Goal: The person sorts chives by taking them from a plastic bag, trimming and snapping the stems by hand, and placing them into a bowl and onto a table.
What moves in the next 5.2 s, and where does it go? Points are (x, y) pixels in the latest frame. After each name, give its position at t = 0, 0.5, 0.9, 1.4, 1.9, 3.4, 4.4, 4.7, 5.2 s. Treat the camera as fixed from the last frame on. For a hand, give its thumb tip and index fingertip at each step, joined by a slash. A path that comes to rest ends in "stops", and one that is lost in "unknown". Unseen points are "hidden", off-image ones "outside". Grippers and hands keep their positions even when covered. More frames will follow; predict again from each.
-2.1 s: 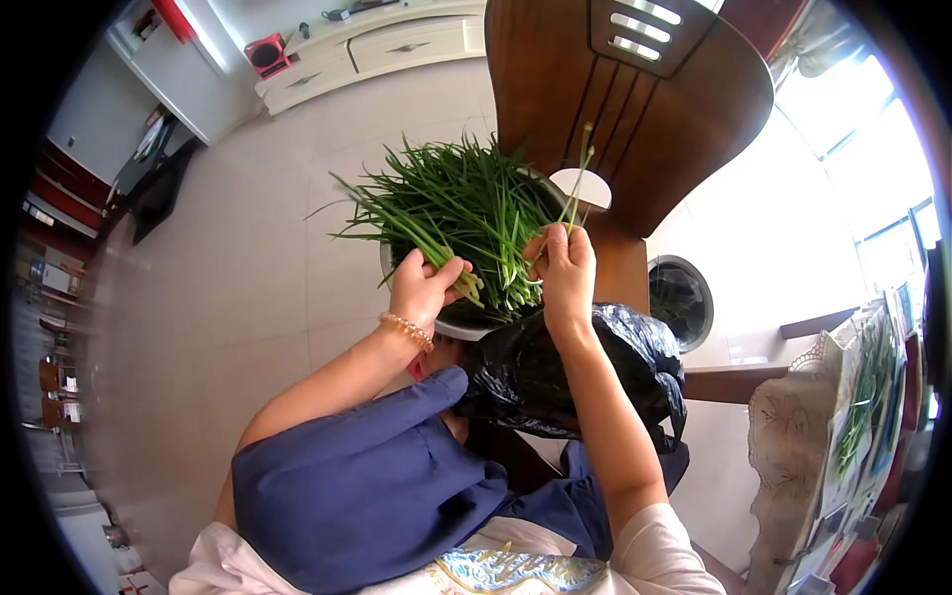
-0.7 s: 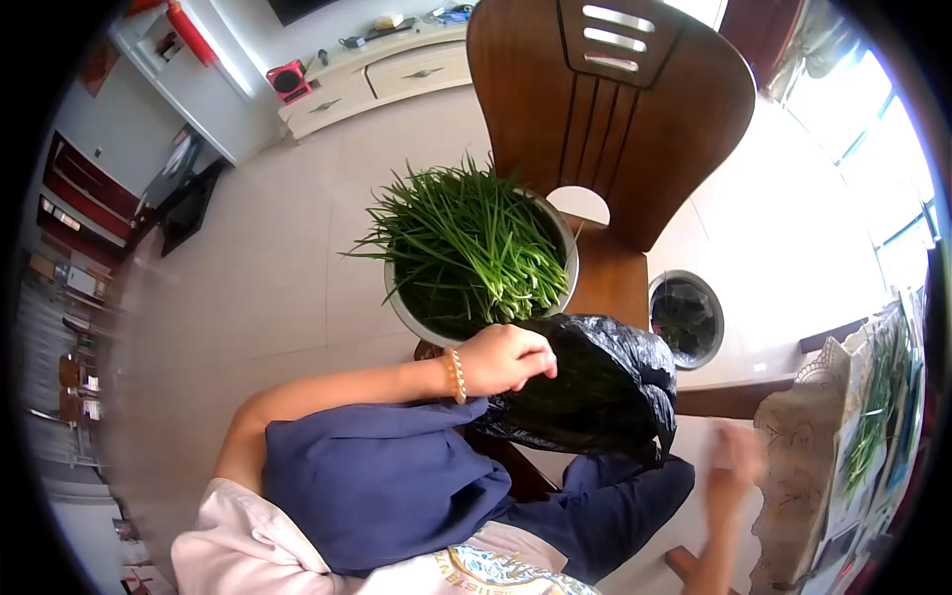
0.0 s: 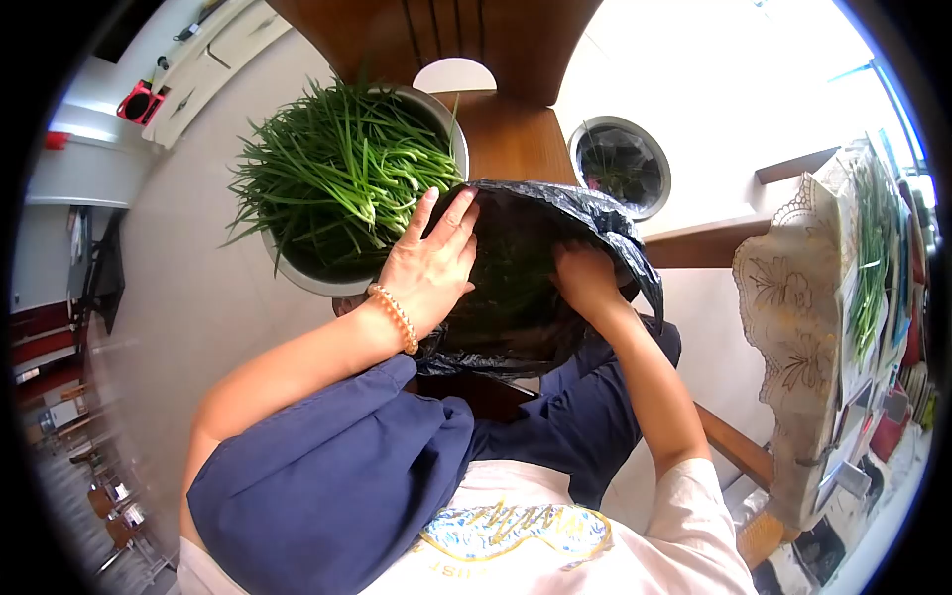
bunch of green chives: hidden hidden hidden hidden hidden (497, 320) (478, 303) (477, 300) (488, 294)
left hand: (459, 281)/(466, 233) (461, 291)/(469, 243) (464, 264)/(468, 188) (467, 248)/(462, 201) (467, 229)/(462, 176) (519, 302)/(518, 331) (491, 288)/(497, 293) (490, 287)/(494, 290) (496, 309)/(496, 312)
right hand: (557, 278)/(561, 256) (569, 275)/(569, 262) (553, 280)/(551, 263) (583, 233)/(586, 212) (579, 233)/(578, 224) (526, 346)/(538, 321) (507, 310)/(521, 298) (490, 317)/(487, 328) (509, 311)/(509, 323)

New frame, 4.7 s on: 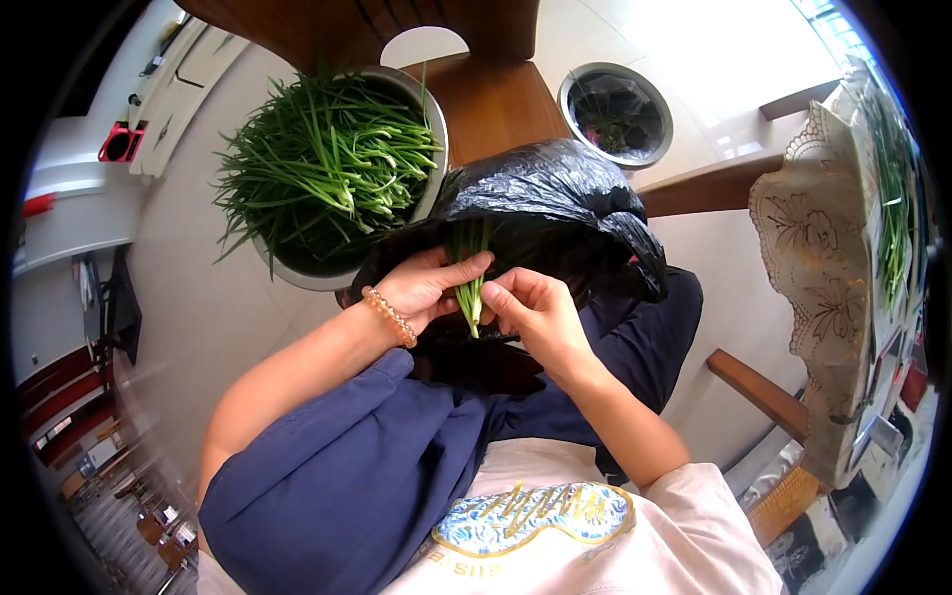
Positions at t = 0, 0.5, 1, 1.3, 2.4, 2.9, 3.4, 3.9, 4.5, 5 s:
bunch of green chives: (470, 274) (480, 266) (479, 262) (477, 261) (502, 305) (433, 347) (343, 298) (335, 308) (231, 122) (259, 150)
left hand: (480, 258)/(487, 260) (491, 280)/(493, 283) (488, 273)/(488, 275) (485, 268)/(487, 274) (494, 337)/(496, 363) (357, 446)/(324, 457) (199, 535)/(185, 511) (187, 550)/(172, 514) (231, 210)/(253, 204) (288, 214)/(306, 201)
right hand: (484, 290)/(483, 302) (505, 281)/(508, 294) (533, 248)/(535, 251) (487, 290)/(488, 310) (554, 275)/(529, 274) (517, 241)/(491, 250) (533, 239)/(520, 228) (544, 268)/(528, 271) (274, 224)/(292, 198) (296, 205)/(311, 217)

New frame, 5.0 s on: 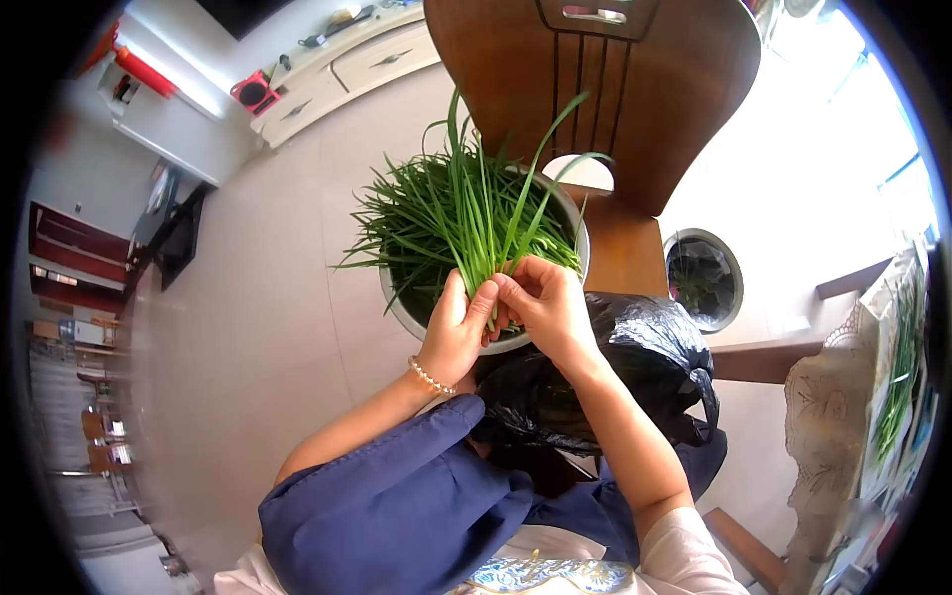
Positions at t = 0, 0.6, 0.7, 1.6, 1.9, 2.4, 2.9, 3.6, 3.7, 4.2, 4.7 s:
bunch of green chives: (483, 216) (477, 223) (474, 224) (426, 251) (468, 237) (433, 259) (429, 253) (450, 263) (454, 262) (446, 253) (441, 254)
chive stalk with bud: hidden hidden hidden hidden hidden hidden hidden (513, 198) (504, 211) (498, 201) (545, 194)
left hand: (490, 282)/(499, 277) (481, 291)/(488, 293) (477, 296)/(482, 298) (447, 284)/(457, 298) (479, 287)/(487, 287) (459, 285)/(465, 288) (473, 289)/(473, 286) (474, 290)/(487, 292) (475, 294)/(492, 296) (463, 297)/(488, 289) (453, 289)/(476, 279)
right hand: (498, 278)/(504, 293) (493, 287)/(495, 301) (488, 289)/(491, 303) (494, 265)/(494, 266) (488, 273)/(493, 280) (511, 256)/(514, 253) (474, 278)/(481, 274) (504, 251)/(507, 251) (505, 254)/(510, 257) (476, 279)/(481, 277) (514, 245)/(508, 244)

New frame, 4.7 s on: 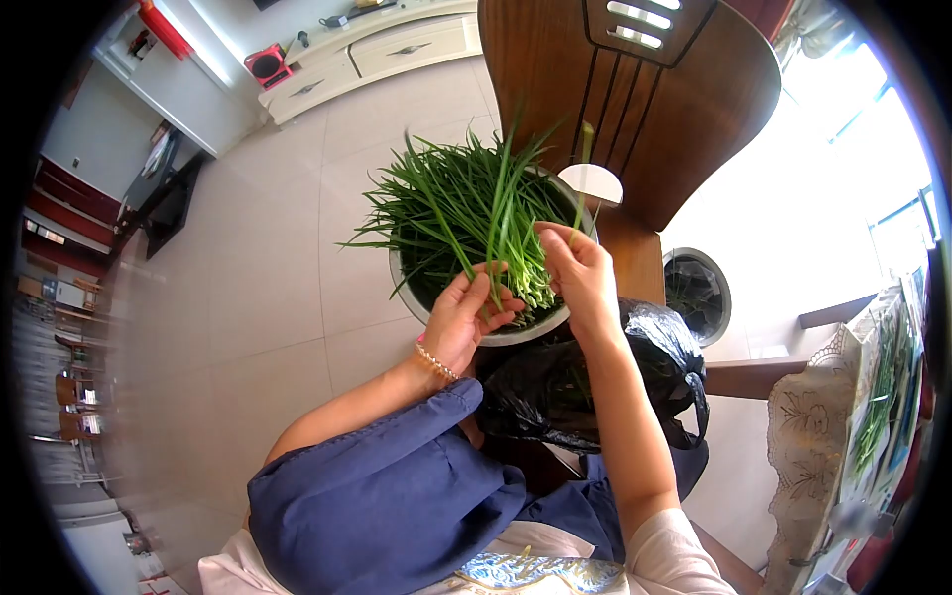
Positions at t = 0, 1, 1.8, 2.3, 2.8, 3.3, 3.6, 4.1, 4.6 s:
black plastic bag: (586, 375) (586, 375) (586, 375) (600, 371) (618, 370) (627, 368) stops
bunch of green chives: hidden hidden hidden hidden hidden hidden (612, 351) (591, 372) (591, 370)
left hand: (480, 273)/(500, 266) (570, 374)/(572, 383) (599, 417)/(604, 409) (561, 369)/(559, 335) (558, 350)/(587, 304) (587, 362)/(612, 330) (614, 396)/(603, 374) (600, 362)/(592, 373) (598, 362)/(590, 370)
right hand: (546, 237)/(537, 235) (833, 417)/(836, 394) (784, 441)/(790, 424) (650, 379)/(646, 375) (658, 351)/(658, 332) (638, 361)/(643, 339) (637, 350)/(630, 344) (621, 362)/(617, 350) (611, 366)/(605, 360)

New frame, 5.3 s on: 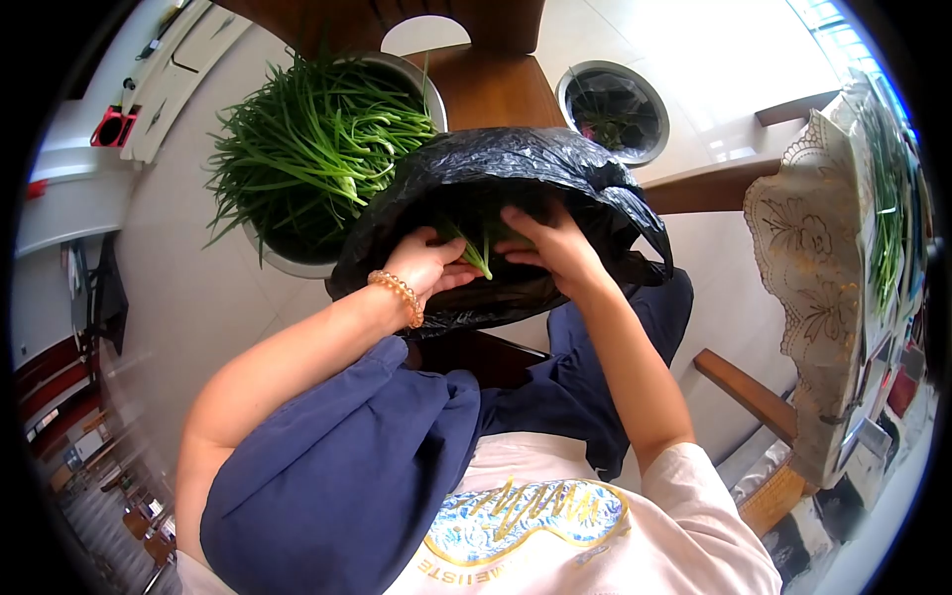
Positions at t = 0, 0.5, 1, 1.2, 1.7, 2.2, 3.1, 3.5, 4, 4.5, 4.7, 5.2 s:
bunch of green chives: (473, 250) (478, 249) (464, 251) (462, 247) (465, 245) (464, 240) (463, 234) (465, 234) (461, 228) (497, 266) (512, 276) (431, 225)
left hand: (468, 239)/(467, 246) (483, 240)/(478, 249) (479, 250)/(481, 255) (474, 240)/(475, 246) (478, 241)/(486, 248) (474, 235)/(476, 241) (472, 224)/(475, 235) (474, 224)/(475, 232) (474, 225)/(482, 233) (495, 275)/(503, 295) (476, 345)/(490, 341) (246, 327)/(271, 306)
right hand: (520, 199)/(519, 197) (494, 239)/(487, 243) (508, 223)/(493, 235) (496, 256)/(494, 256) (510, 214)/(499, 219) (522, 215)/(511, 240) (485, 256)/(493, 262) (506, 255)/(496, 253) (499, 270)/(501, 281) (538, 247)/(531, 230) (570, 244)/(552, 214) (575, 229)/(573, 204)

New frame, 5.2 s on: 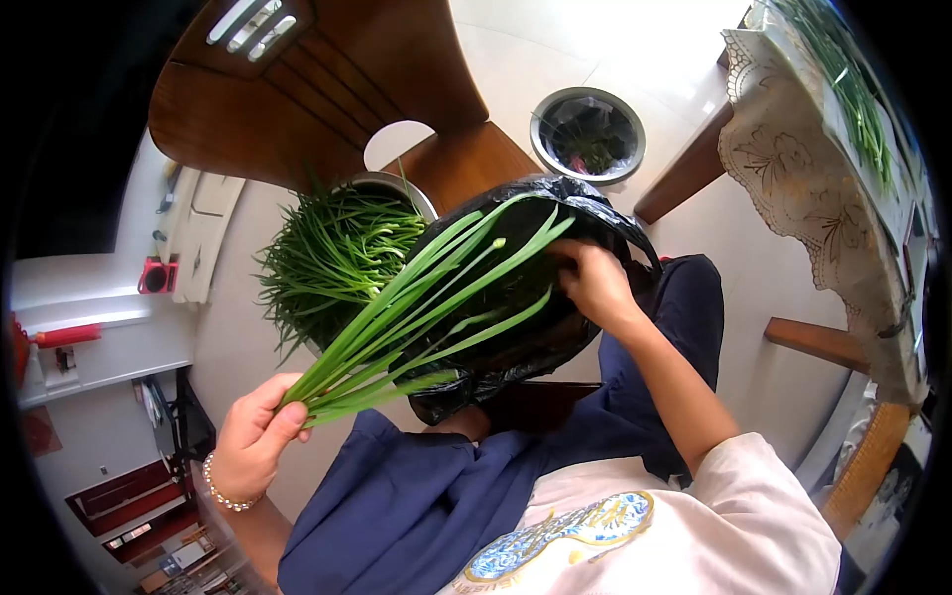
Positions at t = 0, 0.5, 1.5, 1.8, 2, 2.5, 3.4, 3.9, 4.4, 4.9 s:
bunch of green chives: (416, 309) (320, 276) (313, 241) (316, 248) (309, 250) (238, 320) (268, 296) (283, 283) hidden hidden
chive stalk with bud: hidden hidden (301, 212) (300, 209) (303, 220) (297, 223) (287, 227) (372, 130) (792, 63) hidden
left hand: (306, 406)/(323, 392) (266, 387)/(283, 368) (365, 320)/(359, 294) (346, 313)/(355, 295) (336, 311)/(349, 294) (268, 315)/(280, 307) (312, 310)/(323, 307) (304, 281)/(322, 280) (380, 348)/(394, 339) (448, 331)/(457, 323)
right hand: (563, 264)/(554, 243) (488, 319)/(481, 315) (358, 291)/(355, 285) (349, 299)/(350, 287) (342, 309)/(344, 293) (344, 257)/(352, 255) (313, 288)/(327, 284) (369, 185)/(378, 191) (797, 96)/(793, 104) (818, 147)/(822, 167)

